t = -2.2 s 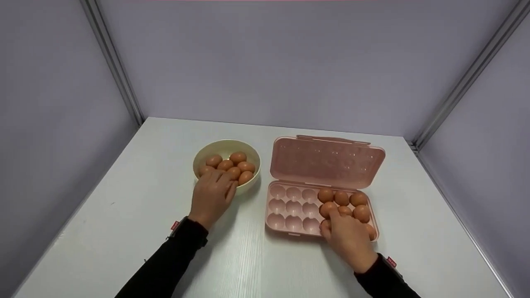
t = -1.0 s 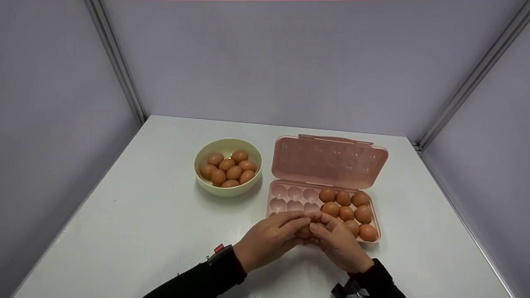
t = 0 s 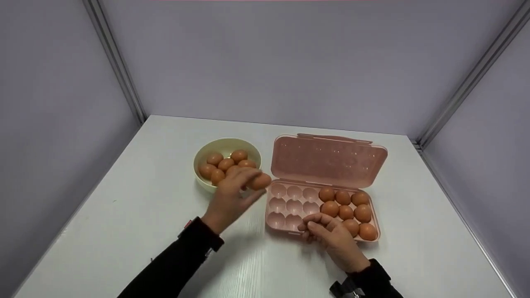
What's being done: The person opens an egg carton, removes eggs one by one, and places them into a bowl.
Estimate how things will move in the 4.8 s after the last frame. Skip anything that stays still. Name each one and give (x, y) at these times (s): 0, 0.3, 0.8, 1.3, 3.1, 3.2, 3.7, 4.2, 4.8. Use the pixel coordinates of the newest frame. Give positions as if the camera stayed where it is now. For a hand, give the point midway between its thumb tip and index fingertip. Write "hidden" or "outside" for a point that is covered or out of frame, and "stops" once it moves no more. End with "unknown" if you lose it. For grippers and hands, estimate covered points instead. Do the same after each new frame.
brown egg: (259, 181) (225, 162) (219, 167) (224, 172) (224, 176) stops
left hand: (262, 183) (227, 162) (222, 165) (225, 169) (229, 170) (227, 172) (257, 200) (277, 219) (279, 221)
right hand: (303, 224) (302, 225) (302, 225) (302, 224) (302, 226) (303, 226) (318, 215) (326, 210) (325, 204)

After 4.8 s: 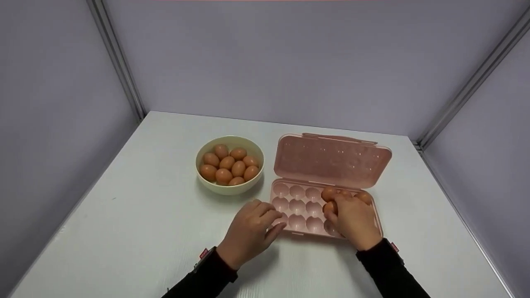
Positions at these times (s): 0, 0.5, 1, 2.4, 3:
brown egg: (330, 209) (302, 216) (296, 230) (229, 168) hidden
left hand: (283, 222) (294, 223) (299, 232) (233, 166) unknown
right hand: (329, 204) (303, 209) (293, 221) (293, 222) unknown

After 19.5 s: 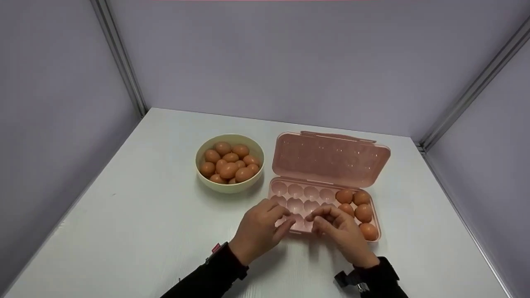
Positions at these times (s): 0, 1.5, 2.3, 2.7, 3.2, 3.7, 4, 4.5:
brown egg: (345, 211) (310, 216) (301, 228) (301, 229) (300, 229) (259, 178) (236, 167) (222, 160)
left hand: (291, 219) (304, 223) unknown
right hand: (314, 217) (311, 209) (303, 225) stops

